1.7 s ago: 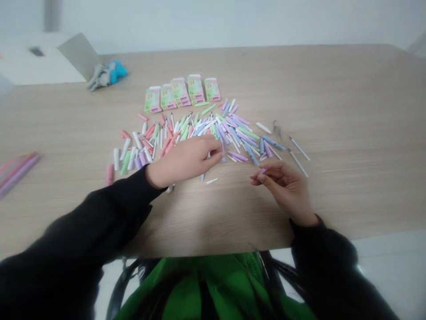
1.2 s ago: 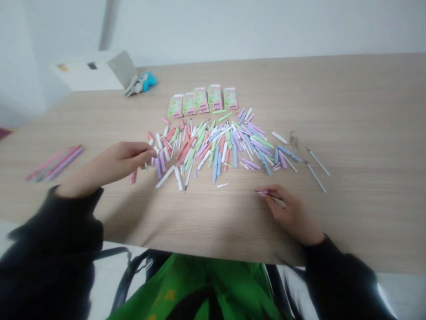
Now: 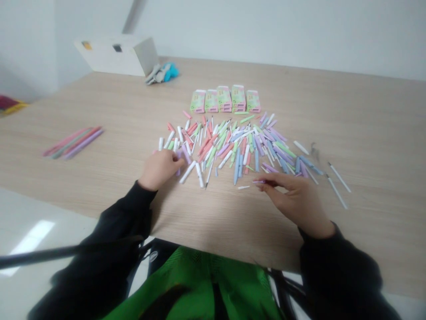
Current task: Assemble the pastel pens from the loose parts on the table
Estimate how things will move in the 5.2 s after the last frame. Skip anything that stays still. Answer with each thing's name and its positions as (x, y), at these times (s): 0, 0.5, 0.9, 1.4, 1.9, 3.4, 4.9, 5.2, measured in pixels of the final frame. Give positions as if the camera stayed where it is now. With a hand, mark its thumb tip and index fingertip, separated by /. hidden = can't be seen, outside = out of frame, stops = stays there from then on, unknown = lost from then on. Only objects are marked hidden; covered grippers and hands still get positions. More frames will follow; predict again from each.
small purple pen clicker: (259, 182) (250, 159) (237, 163) hidden hidden hidden hidden hidden
purple pen upper barrel with clip: (178, 165) (220, 172) (222, 177) (219, 172) (220, 176) (218, 178) stops
left hand: (182, 159)/(175, 167) (221, 172)/(219, 180) (223, 178)/(224, 184) (223, 173)/(224, 182) (223, 175)/(225, 184) (219, 179)/(217, 185) (220, 180)/(226, 179) (220, 180)/(226, 180)
right hand: (261, 182)/(256, 182) (246, 161)/(244, 157) (236, 166)/(228, 164) (231, 171)/(218, 158) (242, 162)/(239, 153) (268, 159)/(274, 162) (228, 162)/(226, 167) (224, 166)/(223, 173)

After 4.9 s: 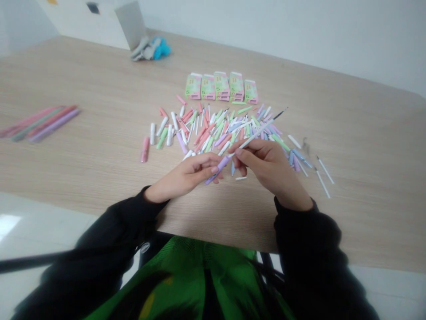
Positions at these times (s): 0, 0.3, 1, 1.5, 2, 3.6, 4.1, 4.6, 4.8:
purple pen upper barrel with clip: (218, 169) (219, 170) (218, 170) (208, 174) (197, 174) hidden hidden (191, 174) hidden
white ink refill: (256, 134) (256, 135) (237, 151) (219, 156) (209, 152) hidden hidden (199, 152) (208, 157)
left hand: (221, 170)/(226, 169) (222, 170)/(227, 170) (221, 169)/(228, 170) (219, 160)/(212, 178) (208, 155)/(201, 172) unknown
right hand: (232, 151)/(230, 157) (228, 155)/(226, 163) (238, 140)/(229, 152) (214, 155)/(217, 174) (256, 151)/(251, 149) (300, 161)/(295, 158) (296, 167)/(289, 163) (292, 164)/(287, 165) (296, 157)/(292, 158)

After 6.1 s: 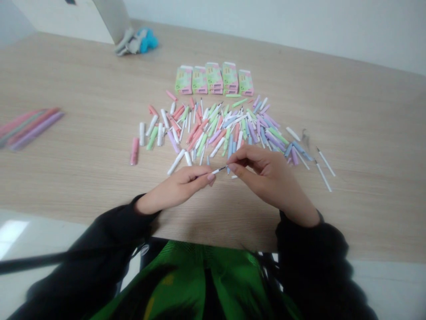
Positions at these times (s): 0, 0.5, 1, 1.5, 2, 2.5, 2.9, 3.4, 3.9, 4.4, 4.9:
purple pen upper barrel with clip: hidden hidden (195, 184) (185, 182) (174, 180) (177, 180) (179, 182) hidden hidden hidden hidden
white ink refill: (216, 172) (216, 171) (214, 173) (213, 168) (190, 150) (194, 153) (195, 154) (196, 154) (196, 154) (206, 160) (206, 161)
small metal spring: (227, 166) (229, 164) (221, 169) (217, 166) (194, 144) (197, 148) (199, 149) (199, 148) (200, 149) (212, 155) (212, 156)
purple tapered pen lower barrel: (265, 158) (265, 158) (265, 158) (265, 158) (265, 158) (265, 158) (265, 158) (265, 158) (262, 156) (262, 134) (230, 140)
left hand: (216, 176)/(207, 190) (216, 175)/(207, 190) (204, 162)/(220, 182) (212, 168)/(211, 186) (189, 150)/(187, 172) (193, 154)/(188, 174) (195, 156)/(191, 177) (196, 157)/(193, 177) (196, 157)/(193, 176) (204, 161)/(201, 180) (206, 163)/(203, 182)
right hand: (230, 167)/(227, 168) (235, 163)/(232, 165) (220, 168)/(220, 167) (214, 166)/(216, 168) (270, 144)/(270, 138) (287, 148)/(282, 146) (277, 144)/(275, 142) (276, 145)/(273, 143) (259, 154)/(259, 157) (264, 133)/(263, 117) (232, 140)/(231, 135)

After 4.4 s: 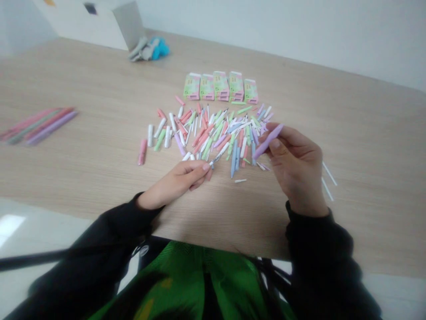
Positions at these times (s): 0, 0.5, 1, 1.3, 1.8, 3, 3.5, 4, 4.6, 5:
purple pen upper barrel with clip: hidden hidden hidden (195, 189) (202, 183) (201, 181) (206, 178) (204, 174) (198, 180) (195, 181)
purple tapered pen lower barrel: (268, 141) (238, 145) (224, 156) (223, 161) (226, 163) (225, 163) (226, 164) (224, 162) (217, 165) (213, 165)
left hand: (210, 164)/(206, 183) (213, 166)/(208, 184) (211, 168)/(214, 180) (216, 181)/(225, 179) (214, 176)/(221, 180) (213, 170)/(216, 185) (214, 173)/(219, 187) (213, 174)/(218, 181) (211, 173)/(218, 184) (210, 171)/(207, 186)
right hand: (270, 140)/(269, 125) (240, 145)/(238, 141) (224, 155)/(224, 152) (226, 158)/(224, 154) (227, 161)/(227, 158) (223, 164)/(228, 161) (216, 166)/(232, 165) (213, 161)/(217, 165) (198, 171)/(204, 173) (208, 166)/(215, 163)

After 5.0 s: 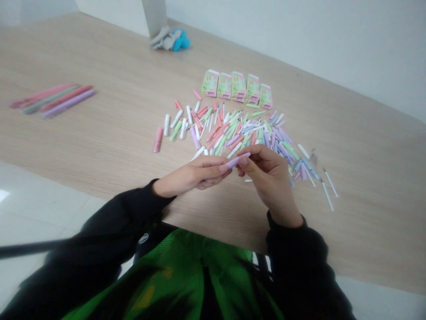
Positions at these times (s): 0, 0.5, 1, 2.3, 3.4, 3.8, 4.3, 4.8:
white ink refill: hidden hidden hidden (235, 164) (225, 163) (220, 157) (221, 157) (227, 156)
small metal spring: hidden hidden hidden (243, 160) (231, 159) (224, 153) (226, 154) (232, 153)
purple tapered pen lower barrel: (238, 160) (242, 165) (245, 162) (276, 147) (290, 154) hidden hidden hidden
left hand: (232, 166)/(226, 180) (233, 175)/(234, 184) (234, 176)/(237, 179) (236, 168)/(225, 181) (224, 165)/(212, 180) (220, 160)/(209, 176) (222, 160)/(210, 176) (228, 159)/(215, 173)
right hand: (237, 159)/(239, 159) (234, 166)/(241, 160) (240, 163)/(244, 160) (290, 140)/(279, 139) (298, 154)/(291, 147) (298, 133)/(289, 133) (276, 137)/(274, 134) (275, 131)/(275, 118)

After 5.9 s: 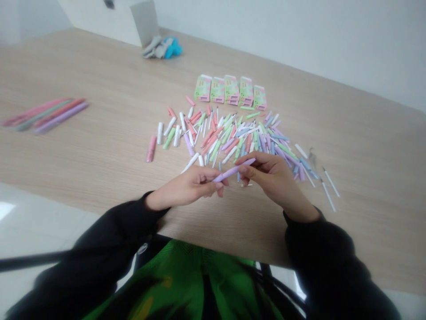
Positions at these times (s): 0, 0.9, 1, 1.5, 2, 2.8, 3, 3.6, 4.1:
purple pen upper barrel with clip: hidden (203, 189) (206, 190) (212, 185) (213, 183) (211, 185) (207, 189) (207, 166) (219, 165)
purple tapered pen lower barrel: (235, 170) (234, 171) (238, 172) (242, 171) (238, 167) (237, 168) (232, 170) (202, 136) (208, 142)
left hand: (225, 187)/(225, 194) (222, 180)/(227, 192) (224, 184)/(225, 194) (227, 184)/(229, 190) (228, 177)/(219, 192) (228, 183)/(225, 191) (228, 175)/(223, 188) (209, 142)/(211, 150) (216, 152)/(222, 158)
right hand: (236, 169)/(235, 167) (227, 172)/(232, 172) (230, 173)/(236, 173) (234, 181)/(235, 166) (226, 175)/(233, 174) (228, 173)/(233, 174) (220, 178)/(227, 176) (203, 181)/(212, 168) (221, 174)/(213, 175)

